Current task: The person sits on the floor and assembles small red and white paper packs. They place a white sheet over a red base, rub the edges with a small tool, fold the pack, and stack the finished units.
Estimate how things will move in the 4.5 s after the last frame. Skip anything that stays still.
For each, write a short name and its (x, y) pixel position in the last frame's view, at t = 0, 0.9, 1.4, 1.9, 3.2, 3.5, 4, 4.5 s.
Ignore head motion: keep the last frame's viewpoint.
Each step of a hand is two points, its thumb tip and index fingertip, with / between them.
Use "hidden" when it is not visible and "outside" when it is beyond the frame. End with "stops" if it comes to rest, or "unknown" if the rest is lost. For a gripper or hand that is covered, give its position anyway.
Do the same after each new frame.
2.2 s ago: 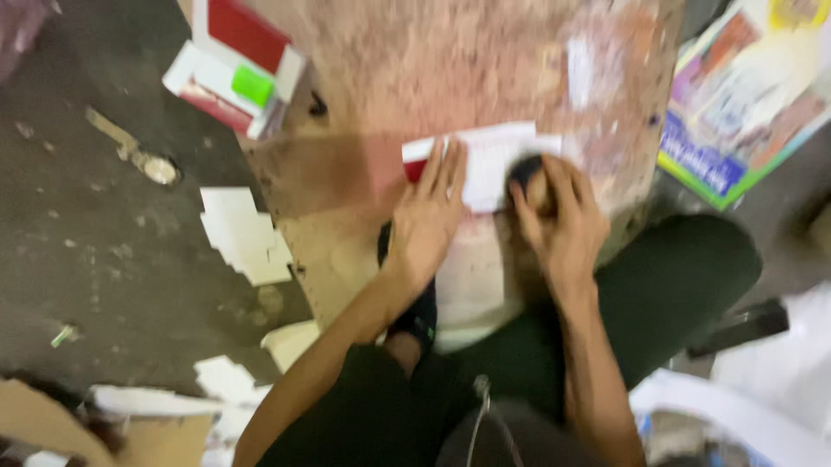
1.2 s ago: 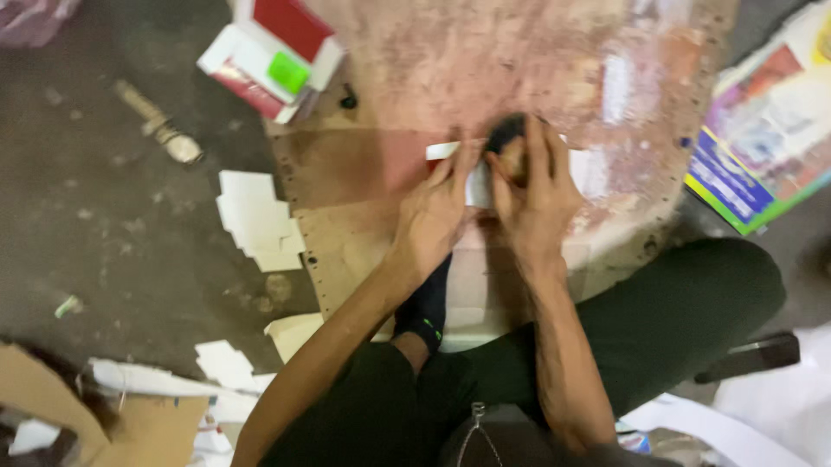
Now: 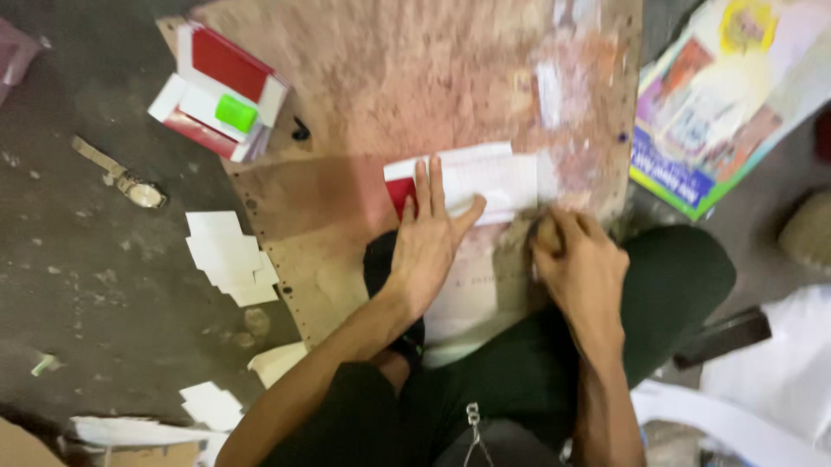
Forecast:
dark rubbing tool with wooden handle: (548, 236) (469, 210) (701, 104) (743, 102) stops
stack of red and white paper blanks: (467, 185) (467, 185) (458, 201) (391, 207) (289, 224) stops
stack of red and white paper blanks: hidden hidden hidden (488, 186) (506, 171) (449, 257) (435, 230) (396, 215)
left hand: (444, 221)/(482, 187) (432, 211)/(413, 130) (432, 203)/(452, 160) (353, 199)/(333, 166) (475, 198)/(489, 151) (444, 279)/(442, 246) (413, 257)/(406, 238) (368, 248)/(370, 209)
right hand: (536, 225)/(550, 189) (456, 198)/(493, 176) (652, 146)/(733, 102) (461, 225)/(529, 155) (476, 268)/(533, 224) (482, 267)/(478, 267) (457, 235)/(466, 228) (435, 278)/(475, 223)

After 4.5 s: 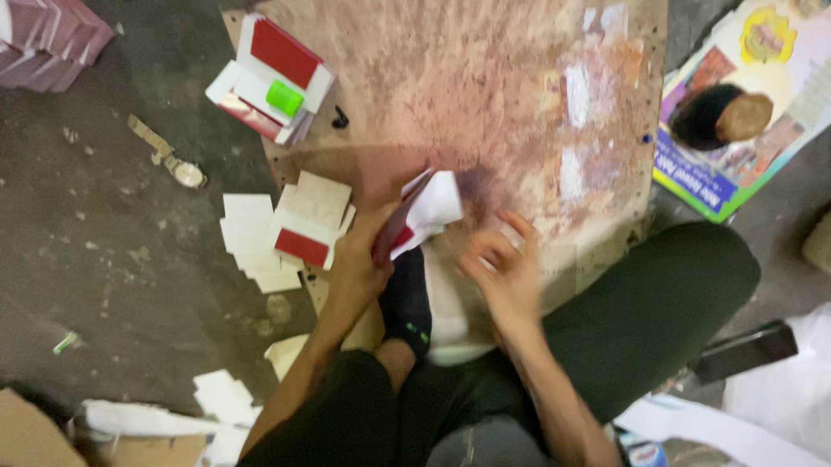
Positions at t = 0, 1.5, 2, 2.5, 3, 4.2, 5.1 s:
stack of red and white paper blanks: (419, 214) (424, 192) (429, 221) (438, 243) (435, 232) (415, 212) (426, 232)
left hand: (391, 244)/(396, 207) (396, 221)/(379, 192) (404, 229)/(400, 215) (420, 243)/(397, 212) (412, 234)/(400, 199) (411, 235)/(403, 215) (410, 222)/(395, 201)
right hand: (462, 262)/(499, 214) (466, 239)/(464, 228) (467, 231)/(466, 219) (464, 238)/(464, 226) (470, 237)/(466, 224) (464, 239)/(463, 224) (462, 233)/(460, 217)

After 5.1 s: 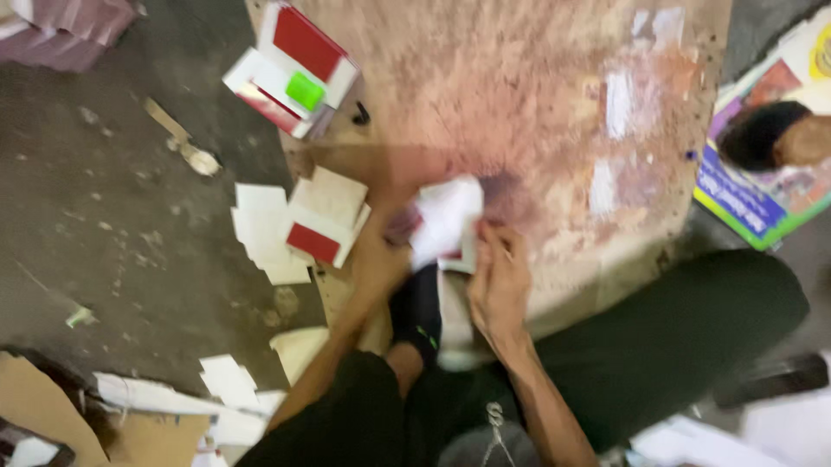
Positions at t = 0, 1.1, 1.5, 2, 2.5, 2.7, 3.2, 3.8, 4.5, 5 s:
stack of red and white paper blanks: (438, 222) (434, 206) (415, 168) (444, 203) (427, 209) (404, 194) (394, 186) (410, 185) (415, 182) (409, 177)
left hand: (422, 210)/(406, 187) (409, 212)/(410, 198) (397, 202)/(391, 191) (393, 228)/(395, 215) (406, 207)/(399, 188) (396, 217)/(384, 194) (380, 200)/(373, 182) (406, 219)/(395, 208) (406, 215)/(400, 199) (404, 210)/(395, 196)
right hand: (476, 226)/(475, 208) (478, 220)/(479, 200) (467, 234)/(468, 217) (473, 228)/(474, 208) (462, 222)/(462, 205) (455, 240)/(455, 221) (450, 247)/(468, 223) (466, 250)/(465, 230) (468, 234)/(469, 216) (463, 228)/(464, 216)

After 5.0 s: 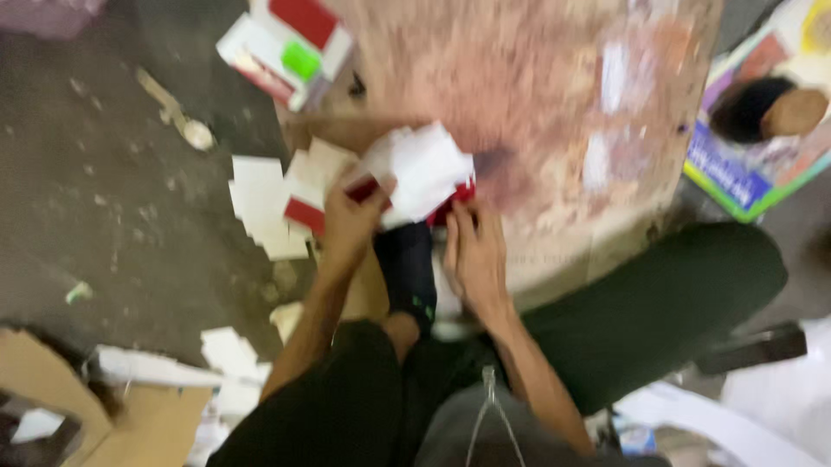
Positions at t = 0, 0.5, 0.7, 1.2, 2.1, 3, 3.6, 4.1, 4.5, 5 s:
stack of red and white paper blanks: (413, 175) (418, 170) (435, 198) (435, 204) (416, 189) (441, 212) (439, 210) (404, 194) (442, 222) (414, 184)
left hand: (408, 208)/(400, 195) (411, 204)/(403, 189) (420, 192)/(399, 175) (417, 195)/(404, 185) (415, 201)/(406, 187) (422, 202)/(409, 208) (424, 197)/(403, 174) (385, 192)/(374, 198) (427, 212)/(404, 202) (395, 195)/(387, 181)
right hand: (465, 224)/(466, 213) (467, 229)/(471, 211) (468, 220)/(470, 199) (467, 221)/(470, 203) (466, 247)/(467, 219) (469, 227)/(474, 201) (464, 225)/(472, 198) (474, 240)/(464, 206) (489, 230)/(488, 216) (447, 243)/(464, 226)

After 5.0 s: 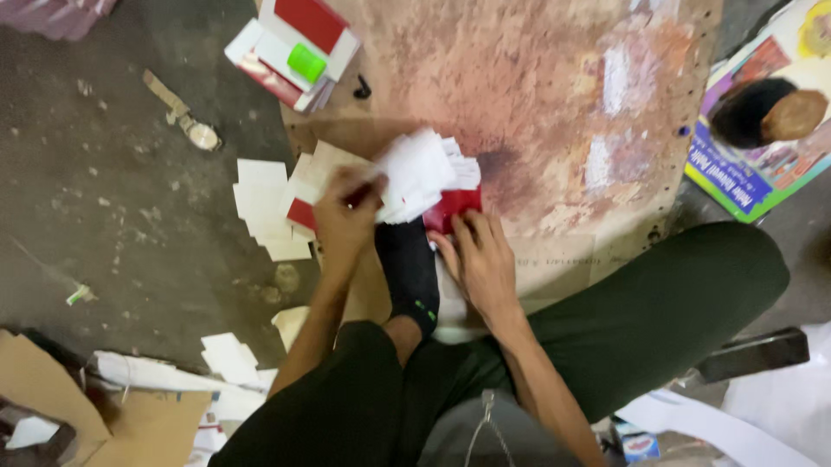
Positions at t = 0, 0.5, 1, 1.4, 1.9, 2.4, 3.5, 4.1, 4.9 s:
stack of red and white paper blanks: (410, 180) (407, 194) (328, 173) (431, 197) (439, 214) (419, 174) (420, 210) (442, 200) (418, 194)
left hand: (391, 191)/(383, 178) (370, 191)/(357, 191) (321, 191)/(314, 180) (414, 196)/(400, 179) (426, 205)/(410, 195) (392, 186)/(384, 190) (423, 200)/(422, 195) (444, 213)/(435, 180) (457, 247)/(450, 196)
right hand: (443, 239)/(460, 222) (453, 231)/(455, 209) (453, 235)/(450, 207) (454, 232)/(464, 206) (457, 218)/(465, 196) (448, 242)/(459, 218) (460, 230)/(463, 205) (470, 223)/(475, 199) (428, 197)/(436, 179)

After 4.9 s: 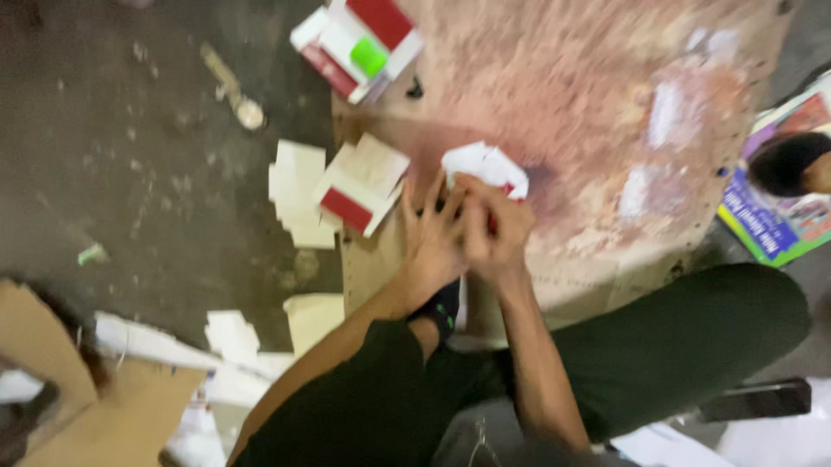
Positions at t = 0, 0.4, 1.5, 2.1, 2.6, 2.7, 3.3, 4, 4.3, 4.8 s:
stack of red and white paper blanks: (361, 185) (356, 205) (485, 234) (459, 181) (476, 208) (470, 215) (460, 190) (458, 191) (475, 232) (478, 239)
stack of red and white paper blanks: (484, 182) (498, 198) stops
left hand: (486, 242)/(489, 190) (373, 214)/(360, 199) (447, 220)/(458, 186) (415, 217)/(418, 180) (435, 230)/(433, 224) (442, 210)/(438, 197) (429, 221)/(425, 204) (428, 220)/(421, 195) (445, 224)/(440, 194) (444, 222)/(442, 193)
right hand: (470, 188)/(481, 171) (394, 199)/(414, 161) (490, 215)/(506, 205) (501, 320)/(505, 287) (497, 263)/(502, 242) (504, 237)/(506, 220) (496, 260)/(498, 246) (491, 255)/(497, 239) (492, 243)/(500, 221) (494, 239)/(501, 219)

